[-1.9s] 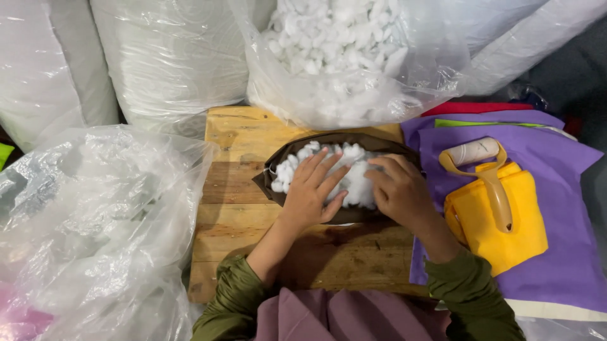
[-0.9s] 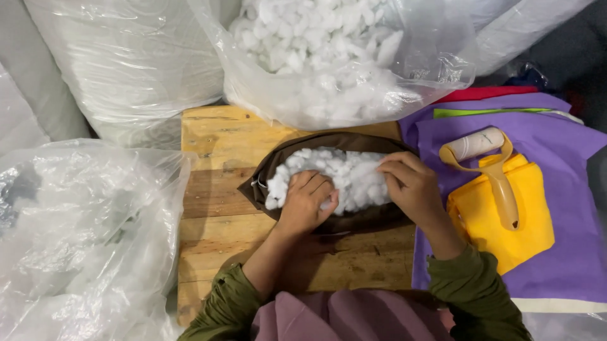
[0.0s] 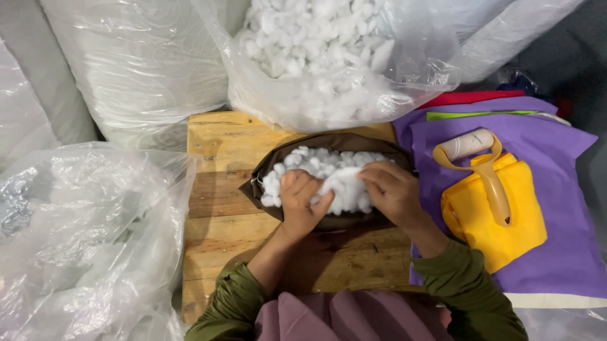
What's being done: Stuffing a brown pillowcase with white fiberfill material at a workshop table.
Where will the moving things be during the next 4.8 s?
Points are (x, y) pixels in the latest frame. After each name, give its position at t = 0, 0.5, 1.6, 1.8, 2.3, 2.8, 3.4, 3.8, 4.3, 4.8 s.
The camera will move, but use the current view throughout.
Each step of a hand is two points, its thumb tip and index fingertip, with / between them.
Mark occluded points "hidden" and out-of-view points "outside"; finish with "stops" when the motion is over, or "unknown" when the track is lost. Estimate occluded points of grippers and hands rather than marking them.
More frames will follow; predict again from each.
brown pillowcase: (327, 180) (327, 180) (327, 180) (334, 184) (343, 199) (354, 207) (361, 225) (349, 209) (356, 209) (352, 185)
left hand: (328, 185)/(324, 186) (351, 192)/(341, 158) (257, 168)/(244, 169) (269, 177)/(268, 187) (280, 202)/(274, 204) (263, 192)/(282, 182) (299, 220)/(312, 196) (277, 204)/(268, 181) (290, 219)/(288, 201) (255, 192)/(254, 170)
right hand: (364, 174)/(359, 176) (349, 182)/(349, 176) (412, 163)/(417, 159) (401, 171)/(406, 174) (425, 174)/(414, 171) (420, 188)/(424, 174) (404, 201)/(396, 176) (425, 180)/(418, 163) (436, 192)/(424, 188) (450, 155)/(433, 152)

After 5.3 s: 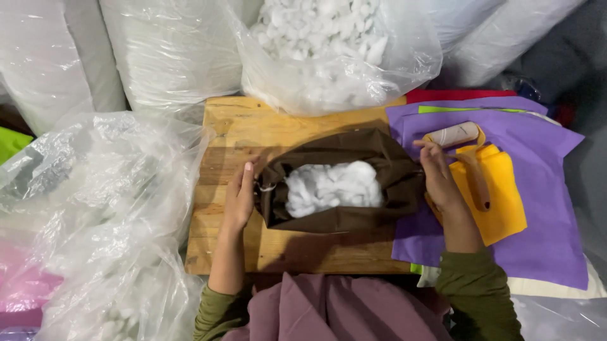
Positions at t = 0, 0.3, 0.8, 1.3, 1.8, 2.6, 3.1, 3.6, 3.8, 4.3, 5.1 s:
clear plastic bag of fiberfill: (336, 49) (336, 49) (336, 49) (336, 49) (327, 34) (336, 54) stops
handful of white fiberfill: hidden hidden hidden hidden hidden outside (403, 11) (386, 121) (365, 155) (332, 157) (318, 150)
left hand: (249, 163)/(257, 155) (281, 176)/(277, 156) (288, 171)/(273, 134) (325, 87)/(315, 23) (310, 121)/(315, 111) (306, 133)/(308, 105) (341, 166)/(344, 145) (344, 219)/(308, 114) (366, 227)/(341, 130) (332, 157)/(331, 150) (321, 159)/(332, 140)
right hand: (428, 149)/(418, 143) (395, 173)/(390, 147) (388, 164)/(387, 137) (371, 43)/(355, 39) (337, 109)/(318, 65) (379, 27)/(380, 14) (409, 30)/(407, 12) (391, 124)/(417, 105) (345, 156)/(365, 121) (359, 160)/(350, 155) (384, 183)/(372, 156)

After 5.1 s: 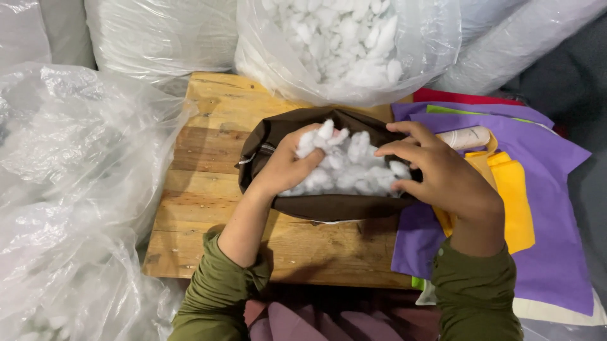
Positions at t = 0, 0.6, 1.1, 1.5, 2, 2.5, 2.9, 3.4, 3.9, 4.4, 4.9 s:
handful of white fiberfill: (321, 141) (323, 150) (310, 138) (324, 141) (324, 137) (332, 153) (303, 134) (320, 137) (289, 129) (295, 135) (318, 160)
left hand: (323, 152)/(337, 131) (331, 155)/(339, 143) (327, 152)/(329, 137) (333, 151)/(336, 125) (325, 150)/(332, 132) (346, 162)/(341, 155) (324, 146)/(322, 138) (329, 141)/(337, 129) (304, 139)/(319, 128) (299, 144)/(314, 126) (304, 162)/(330, 123)
right hand: (394, 187)/(383, 154) (343, 180)/(345, 153) (384, 169)/(378, 164) (360, 172)/(355, 167) (368, 162)/(368, 162) (352, 164)/(348, 158) (372, 178)/(365, 175) (371, 161)/(367, 143) (354, 140)/(351, 148) (321, 165)/(314, 159) (329, 162)/(322, 158)

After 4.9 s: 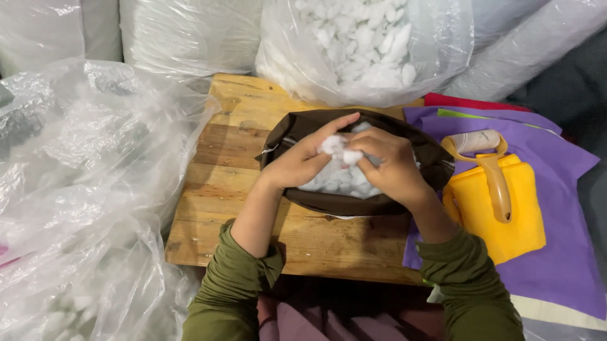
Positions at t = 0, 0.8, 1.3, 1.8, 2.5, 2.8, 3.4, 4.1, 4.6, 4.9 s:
clear plastic bag of fiberfill: (363, 47) (363, 47) (363, 47) (363, 47) (363, 47) (363, 47) (363, 47) (361, 16) (365, 18) (355, 21)
handful of white fiberfill: (339, 150) (319, 141) (317, 137) hidden hidden hidden hidden hidden hidden hidden
left hand: (326, 152)/(352, 114) (310, 145)/(335, 99) (305, 147)/(323, 92) (316, 147)/(322, 148) (304, 130)/(291, 119) (297, 156)/(304, 117) (264, 135)/(278, 111) (336, 60)/(360, 36) (316, 75)/(314, 67) (342, 38)/outside
right hand: (349, 152)/(343, 148) (341, 182)/(335, 173) (346, 164)/(337, 165) (338, 165)/(331, 157) (324, 180)/(315, 162) (319, 186)/(309, 172) (365, 188)/(358, 162) (333, 73)/(317, 39) (373, 81)/(359, 50) outside

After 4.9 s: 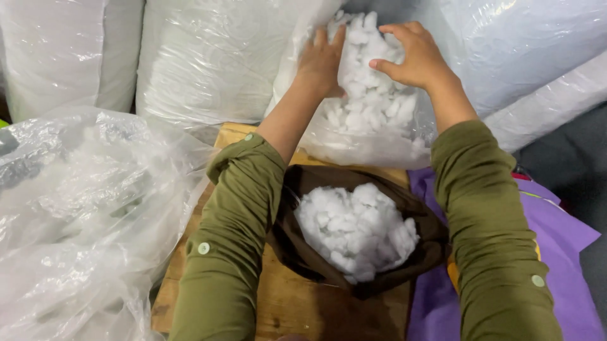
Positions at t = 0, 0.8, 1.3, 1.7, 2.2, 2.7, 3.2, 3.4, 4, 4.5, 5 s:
clear plastic bag of fiberfill: (360, 87) (363, 106) (369, 112) (368, 127) stops
small tuft of white fiberfill: hidden hidden hidden (395, 100) (484, 84) (325, 199) (278, 182) (283, 178) hidden hidden hidden
large handful of white fiberfill: hidden hidden hidden hidden hidden hidden hidden hidden hidden (386, 107) (380, 89)
left hand: (347, 99)/(342, 25) (329, 142)/(343, 118) (355, 178)/(370, 145) (382, 136)/(374, 82) (367, 140)/(377, 88) (345, 207)/(347, 199) (297, 177)/(302, 172) (302, 181)/(302, 155) (286, 231)/(287, 228) (335, 256)/(326, 225) (334, 213)/(329, 198)
right hand: (372, 64)/(381, 29) (397, 146)/(376, 129) (407, 123)/(418, 87) (401, 106)/(383, 90) (445, 76)/(440, 71) (341, 218)/(353, 211) (353, 211)/(353, 208) (327, 228)/(320, 223) (340, 282)/(335, 258) (362, 140)/(376, 86) (415, 82)/(408, 70)

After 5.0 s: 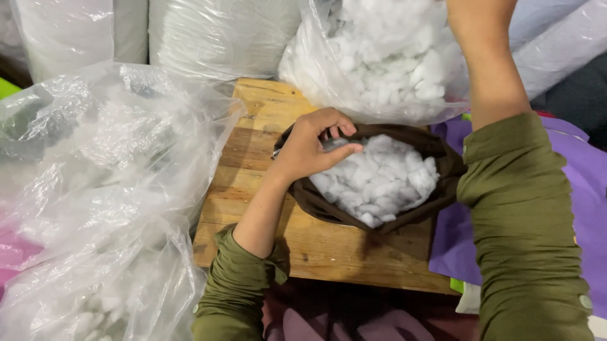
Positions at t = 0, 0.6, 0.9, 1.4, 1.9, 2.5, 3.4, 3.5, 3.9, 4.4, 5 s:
large handful of white fiberfill: (403, 19) (382, 143) (339, 136) (312, 124) (331, 135) (364, 141) (307, 116) (319, 117) (329, 120) (368, 147) (351, 121)
left hand: (360, 148)/(353, 132) (392, 180)/(383, 122) (361, 149)/(336, 160) (337, 130)/(342, 125) (349, 152)/(350, 134) (386, 134)/(399, 123) (319, 113)/(337, 109) (325, 116)/(352, 118) (350, 139)/(363, 119) (373, 152)/(380, 139) (355, 145)/(352, 99)
right hand: (442, 6)/outside (391, 151)/(384, 125) (410, 165)/(408, 163) (389, 179)/(386, 165) (381, 158)/(375, 147) (372, 160)/(370, 141) (357, 175)/(357, 172) (360, 182)/(355, 181) (367, 191)/(361, 193) (391, 160)/(380, 147) (436, 152)/(436, 150)

